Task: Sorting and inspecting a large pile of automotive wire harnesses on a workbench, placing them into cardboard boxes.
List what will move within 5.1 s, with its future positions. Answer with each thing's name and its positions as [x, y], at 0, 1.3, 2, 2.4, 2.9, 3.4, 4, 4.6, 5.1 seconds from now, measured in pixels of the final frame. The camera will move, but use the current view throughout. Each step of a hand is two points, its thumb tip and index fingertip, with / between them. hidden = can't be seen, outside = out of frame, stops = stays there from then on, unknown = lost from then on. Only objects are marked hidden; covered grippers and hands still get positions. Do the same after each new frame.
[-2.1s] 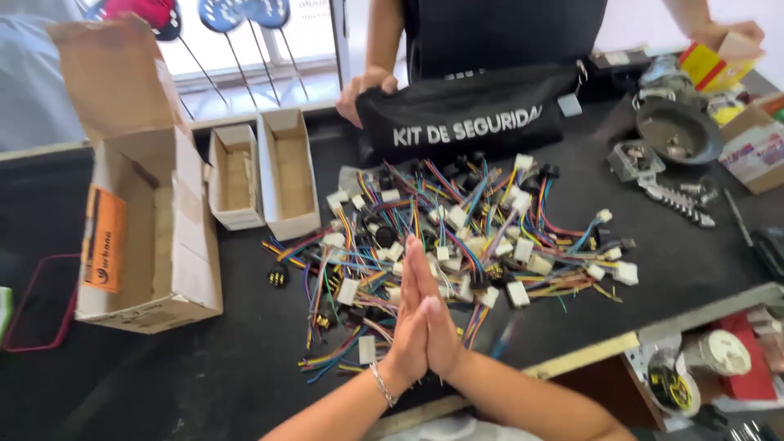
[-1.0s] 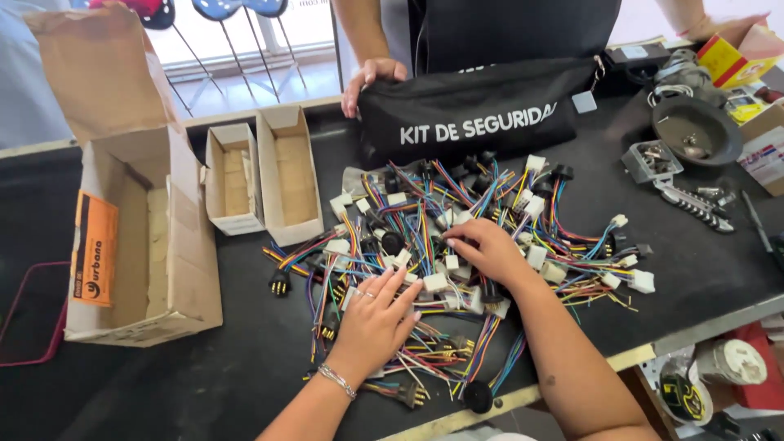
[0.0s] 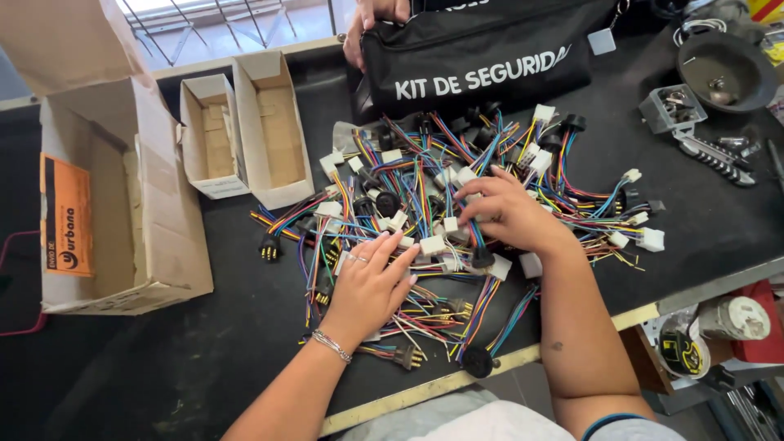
multicolored wire harness with round black plug: [475, 233] [503, 168] [480, 175] [457, 210] [470, 229] stops
left hand: [416, 276]/[419, 248] [416, 275]/[418, 246] [370, 244]/[369, 266] [387, 249]/[383, 232] [398, 254]/[387, 222] [323, 228]/[290, 196] [359, 245]/[333, 202] [399, 258]/[394, 228] [396, 256]/[392, 232]
right hand: [474, 227]/[463, 222] [501, 172]/[493, 175] [479, 186]/[469, 190] [453, 226]/[443, 190] [611, 141]/[640, 114] [478, 208]/[490, 153] [451, 230]/[439, 182] [434, 236]/[423, 211] [497, 167]/[518, 124]

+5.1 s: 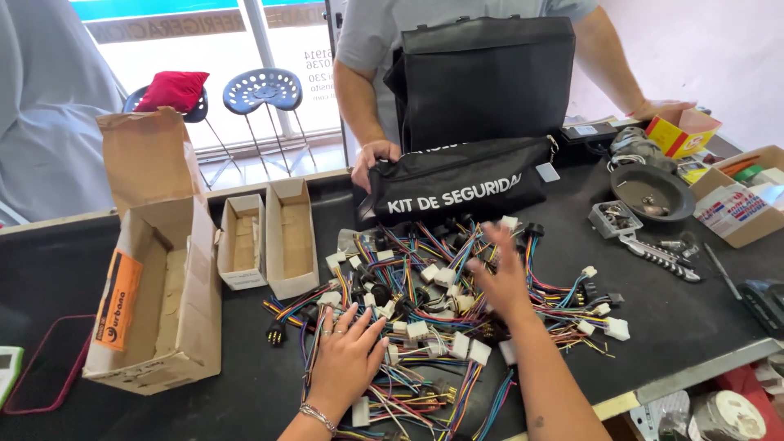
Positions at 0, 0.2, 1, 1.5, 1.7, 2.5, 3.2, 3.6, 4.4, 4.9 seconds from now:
multicolored wire harness with round black plug: [457, 322] [457, 322] [457, 322] [457, 322] [457, 322] [457, 322] [436, 319] [437, 312] [500, 259] [497, 257]
left hand: [388, 341]/[385, 320] [388, 341]/[386, 321] [388, 343]/[388, 322] [387, 344]/[386, 324] [386, 343]/[385, 319] [375, 346]/[385, 342] [380, 345]/[380, 337] stops
right hand: [470, 263]/[484, 230] [504, 242]/[536, 220] [481, 257]/[481, 243] [481, 256]/[476, 249] [514, 248]/[497, 246] [543, 254]/[531, 224] [433, 332]/[441, 323] [443, 325]/[452, 315] [510, 252]/[499, 261] [503, 257]/[502, 271]

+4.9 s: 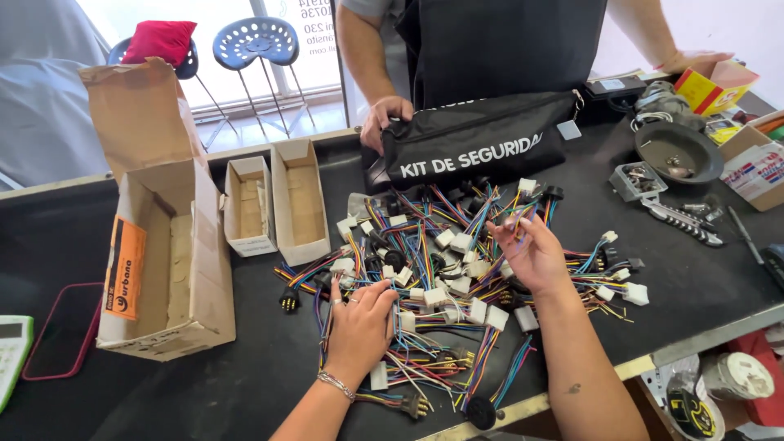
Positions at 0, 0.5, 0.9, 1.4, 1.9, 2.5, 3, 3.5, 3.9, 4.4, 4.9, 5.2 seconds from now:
multicolored wire harness with round black plug: [513, 220] [512, 220] [513, 218] [519, 210] [508, 240] [510, 233] [527, 247] [550, 226] [511, 244] [543, 221] [486, 232] [515, 226]
left hand: [390, 309]/[397, 298] [391, 308]/[397, 298] [392, 307]/[397, 298] [391, 308]/[400, 294] [392, 308]/[400, 295] [392, 308]/[400, 295] [390, 309]/[399, 295] [391, 309]/[400, 294] [389, 312]/[399, 296] [391, 308]/[399, 296] [380, 311]/[401, 298] [393, 311]/[401, 318]
right hand: [523, 220]/[522, 235] [522, 218]/[529, 226] [522, 217]/[529, 226] [519, 221]/[519, 194] [495, 247]/[484, 215] [507, 219]/[501, 222] [556, 213]/[551, 224] [525, 219]/[539, 200] [502, 219]/[499, 215] [514, 218]/[520, 212] [468, 266]/[462, 221] [494, 234]/[498, 224]

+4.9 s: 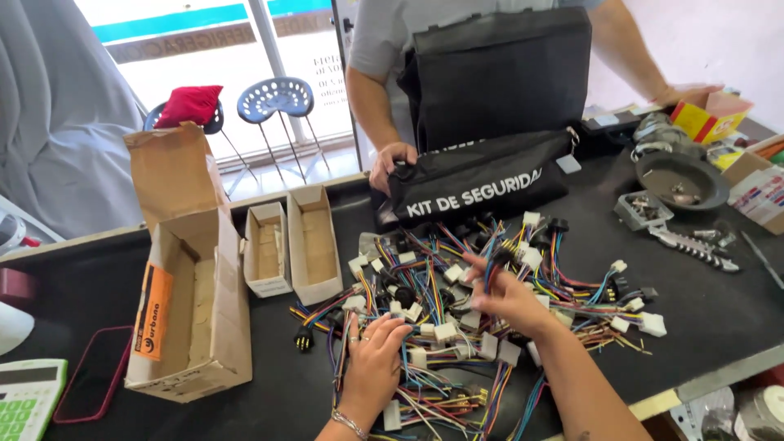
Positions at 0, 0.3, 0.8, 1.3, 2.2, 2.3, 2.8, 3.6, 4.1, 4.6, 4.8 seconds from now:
multicolored wire harness with round black plug: [490, 267] [518, 260] [431, 355] [410, 359] [411, 373] [413, 373] [402, 361] [396, 338] [540, 227] [550, 232] [547, 224]
left hand: [390, 349]/[410, 335] [403, 348]/[411, 355] [438, 369]/[422, 337] [410, 364]/[418, 357] [372, 332]/[392, 342] [375, 333]/[395, 343] [378, 344]/[393, 370] [381, 351]/[398, 320] [398, 341]/[410, 336] [407, 344]/[414, 342] [440, 364]/[438, 360]
right hand: [475, 301]/[467, 257] [499, 268]/[503, 259] [435, 373]/[426, 368] [425, 379]/[427, 373] [440, 406]/[449, 391] [444, 406]/[452, 389] [438, 377]/[444, 374] [450, 340]/[447, 354] [536, 260]/[517, 273] [550, 254]/[532, 263] [544, 254]/[526, 266]

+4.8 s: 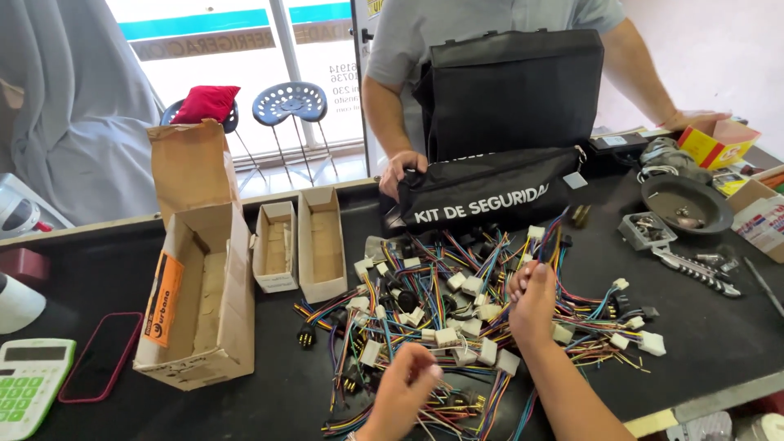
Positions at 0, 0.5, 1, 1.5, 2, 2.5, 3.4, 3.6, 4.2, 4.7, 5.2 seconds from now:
multicolored wire harness with round black plug: [549, 239] [549, 234] [557, 230] [475, 267] [438, 322] [456, 337] [531, 245] [595, 241] [488, 309] [483, 298] [581, 248]
left hand: [436, 371]/[434, 367] [472, 417]/[473, 411] [457, 397]/[460, 393] [421, 358]/[422, 339] [412, 344]/[407, 322] [424, 378]/[441, 350] [426, 362]/[423, 324] [431, 367]/[435, 330] [431, 369]/[434, 336] [433, 370]/[439, 340] [438, 375]/[445, 344]
right hand: [544, 268]/[526, 278] [546, 263]/[529, 274] [543, 261]/[530, 269] [502, 280]/[496, 276] [469, 308]/[469, 315] [482, 305]/[478, 305] [554, 269]/[542, 279] [584, 267]/[568, 275] [513, 291]/[506, 285] [515, 289]/[509, 279] [572, 265]/[553, 272]

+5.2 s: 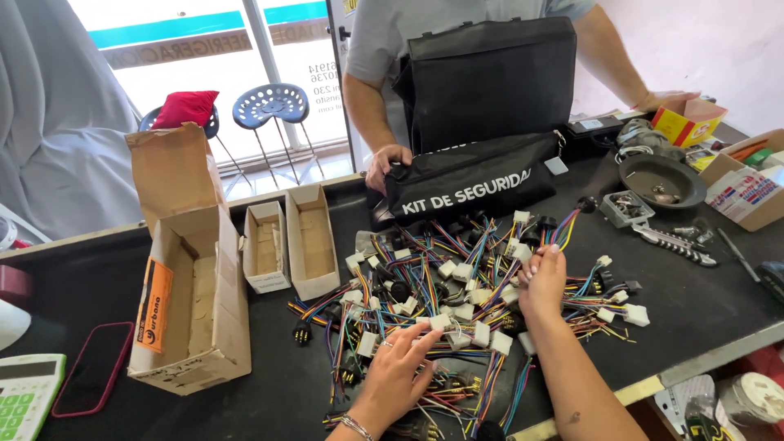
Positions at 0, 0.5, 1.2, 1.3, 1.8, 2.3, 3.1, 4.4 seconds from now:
multicolored wire harness with round black plug: [565, 229] [559, 216] [510, 249] [520, 245] [534, 220] [469, 269] [487, 253] [371, 334]
left hand: [433, 361]/[439, 331] [434, 362]/[439, 330] [434, 363]/[440, 338] [432, 364]/[440, 345] [437, 365]/[440, 349] [447, 375]/[443, 352] [440, 372]/[444, 352] [328, 317]/[361, 311]
right hand: [557, 246]/[540, 254] [542, 248]/[527, 254] [534, 253]/[520, 260] [544, 249]/[530, 258] [517, 262]/[506, 262] [499, 274]/[493, 265] [521, 263]/[511, 265] [406, 356]/[420, 347]

